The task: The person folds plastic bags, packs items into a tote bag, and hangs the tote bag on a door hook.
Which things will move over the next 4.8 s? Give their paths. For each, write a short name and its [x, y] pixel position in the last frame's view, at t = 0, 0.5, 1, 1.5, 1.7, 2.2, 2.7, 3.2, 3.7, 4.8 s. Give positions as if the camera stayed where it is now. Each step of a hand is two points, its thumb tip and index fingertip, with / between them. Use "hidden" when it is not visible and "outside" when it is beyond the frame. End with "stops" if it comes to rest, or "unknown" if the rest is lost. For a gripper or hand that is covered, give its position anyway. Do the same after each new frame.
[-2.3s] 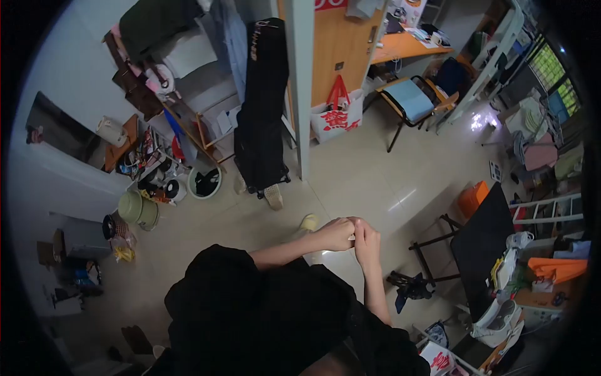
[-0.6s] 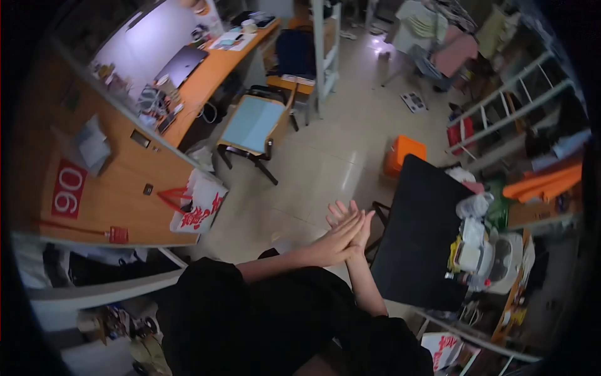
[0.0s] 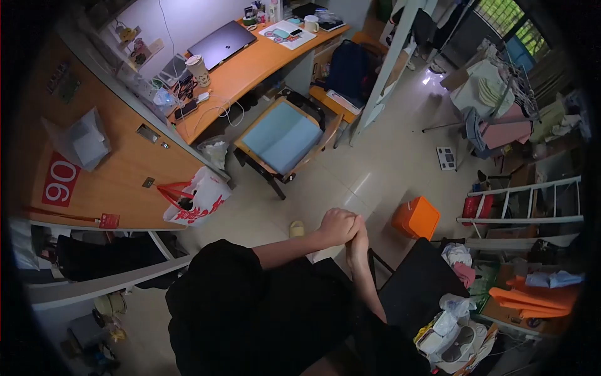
left hand: [360, 220]/[352, 220] [352, 167]/[345, 170] [335, 147]/[338, 153] [294, 169]/[293, 172] [292, 170]/[293, 175] [294, 179]/[292, 184] [294, 189]/[292, 192] [297, 185]/[292, 189] [308, 110]/[306, 114] [362, 73]/[360, 77]
right hand: [367, 218]/[350, 215] [368, 154]/[363, 155] [375, 126]/[373, 133] [342, 115]/[344, 121] [335, 116]/[339, 118] [337, 111]/[346, 113] [341, 113]/[349, 117] [342, 115]/[346, 118] [328, 103]/[333, 110] [343, 80]/[348, 89]

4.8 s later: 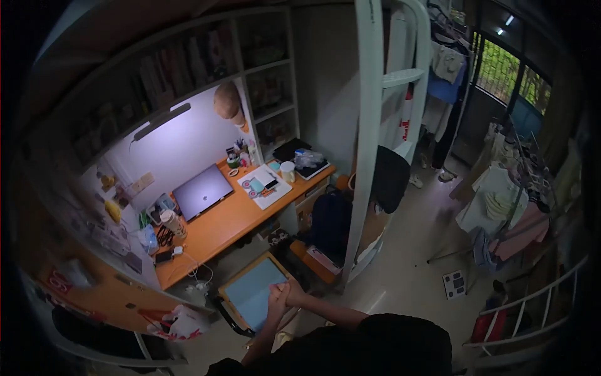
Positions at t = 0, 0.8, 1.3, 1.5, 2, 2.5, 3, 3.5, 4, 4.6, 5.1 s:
left hand: [286, 286]/[288, 287] [330, 286]/[326, 287] [326, 289]/[323, 295] [322, 293]/[322, 299] [312, 290]/[316, 294] [311, 286]/[314, 300] [275, 304]/[270, 292] [274, 313]/[269, 291] [260, 308]/[261, 302] [140, 340]/[141, 339] [153, 332]/[155, 330]
right hand: [270, 288]/[281, 293] [313, 284]/[318, 291] [314, 292]/[318, 293] [311, 293]/[314, 294] [301, 293]/[305, 295] [308, 286]/[307, 290] [266, 293]/[272, 296] [236, 295]/[241, 297] [211, 309]/[215, 312] [158, 325]/[160, 326] [141, 313]/[144, 314]

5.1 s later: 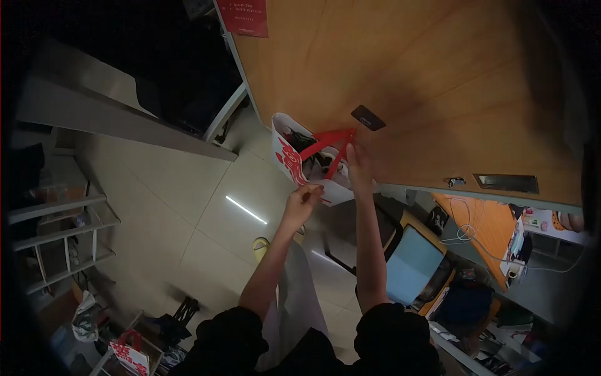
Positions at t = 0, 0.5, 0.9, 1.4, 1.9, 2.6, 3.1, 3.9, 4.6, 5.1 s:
white tote bag with red handles: [315, 160] [312, 164] [318, 173] [307, 193] [296, 182] [296, 180] [303, 173] stops
white plastic bag with red logo: hidden hidden [319, 173] [319, 173] [314, 188] [356, 269] [360, 374] [310, 303] [284, 292] [284, 274]
left hand: [318, 188]/[322, 186] [301, 177]/[307, 178] [282, 193]/[294, 197] [269, 233]/[274, 241] [259, 227]/[264, 232] [280, 242]/[266, 211] [304, 318]/[312, 305] [298, 273]/[304, 273] [289, 262]/[289, 258] [280, 247]/[282, 248]
right hand: [352, 144]/[345, 143] [351, 148]/[345, 151] [313, 225]/[316, 223] [307, 230]/[305, 226] [302, 198]/[312, 196] [347, 303]/[347, 300] [339, 357]/[340, 356] [300, 294]/[301, 292] [298, 283]/[295, 282] [296, 295]/[300, 296]

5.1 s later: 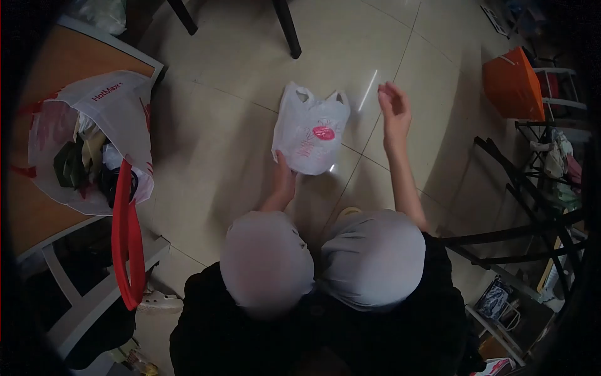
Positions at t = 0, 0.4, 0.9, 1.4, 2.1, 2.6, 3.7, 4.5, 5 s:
white plastic bag with red logo: [311, 131] [304, 132] [311, 131] [302, 134] [324, 146] [302, 146] [308, 143] [320, 167] [309, 151]
left hand: [277, 150]/[288, 145] [285, 158]/[266, 150] [281, 151]/[281, 150] [279, 150]/[269, 143] [279, 157]/[281, 144] [280, 162]/[281, 152] [269, 156]/[270, 147] [306, 174]/[311, 145] [309, 159]/[306, 148]
right hand: [382, 95]/[386, 85] [353, 126]/[356, 120] [338, 136]/[337, 136] [331, 155]/[329, 151] [342, 109]/[331, 95] [356, 140]/[347, 135] [354, 132]/[346, 137] [337, 149]/[327, 129] [322, 156]/[315, 159]

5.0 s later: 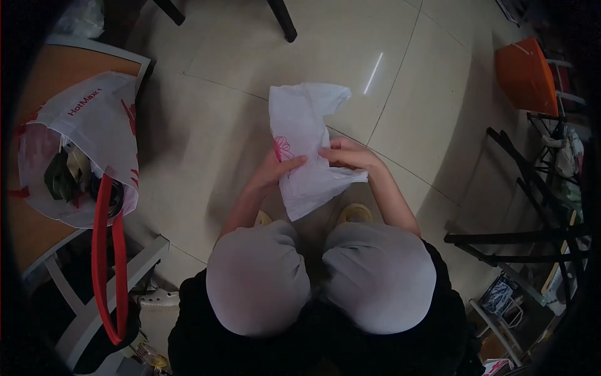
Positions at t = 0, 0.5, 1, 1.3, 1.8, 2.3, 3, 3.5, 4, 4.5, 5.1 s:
white plastic bag with red logo: [304, 149] [319, 141] [307, 163] [303, 144] [309, 135] [298, 160] [303, 160] [307, 152] [294, 148] [297, 150] [300, 151]
translucent white plastic bag: hidden hidden hidden hidden hidden hidden hidden [102, 169] [102, 169] [105, 155] [62, 192]
left hand: [304, 157]/[302, 143] [283, 152]/[290, 148] [279, 162]/[288, 154] [270, 142]/[273, 124] [298, 158]/[296, 144] [276, 149]/[300, 146] [346, 190]/[360, 192] [281, 144]/[297, 138] [175, 259]/[182, 261] [114, 172]/[99, 161] [51, 221]/[49, 218]
right hand: [319, 153]/[313, 155] [336, 131]/[322, 133] [313, 160]/[318, 136] [315, 145]/[332, 122] [288, 157]/[291, 122] [278, 187]/[271, 154] [280, 181]/[269, 158] [288, 169]/[281, 143] [290, 172]/[279, 153] [292, 173]/[285, 150] [290, 174]/[285, 148]

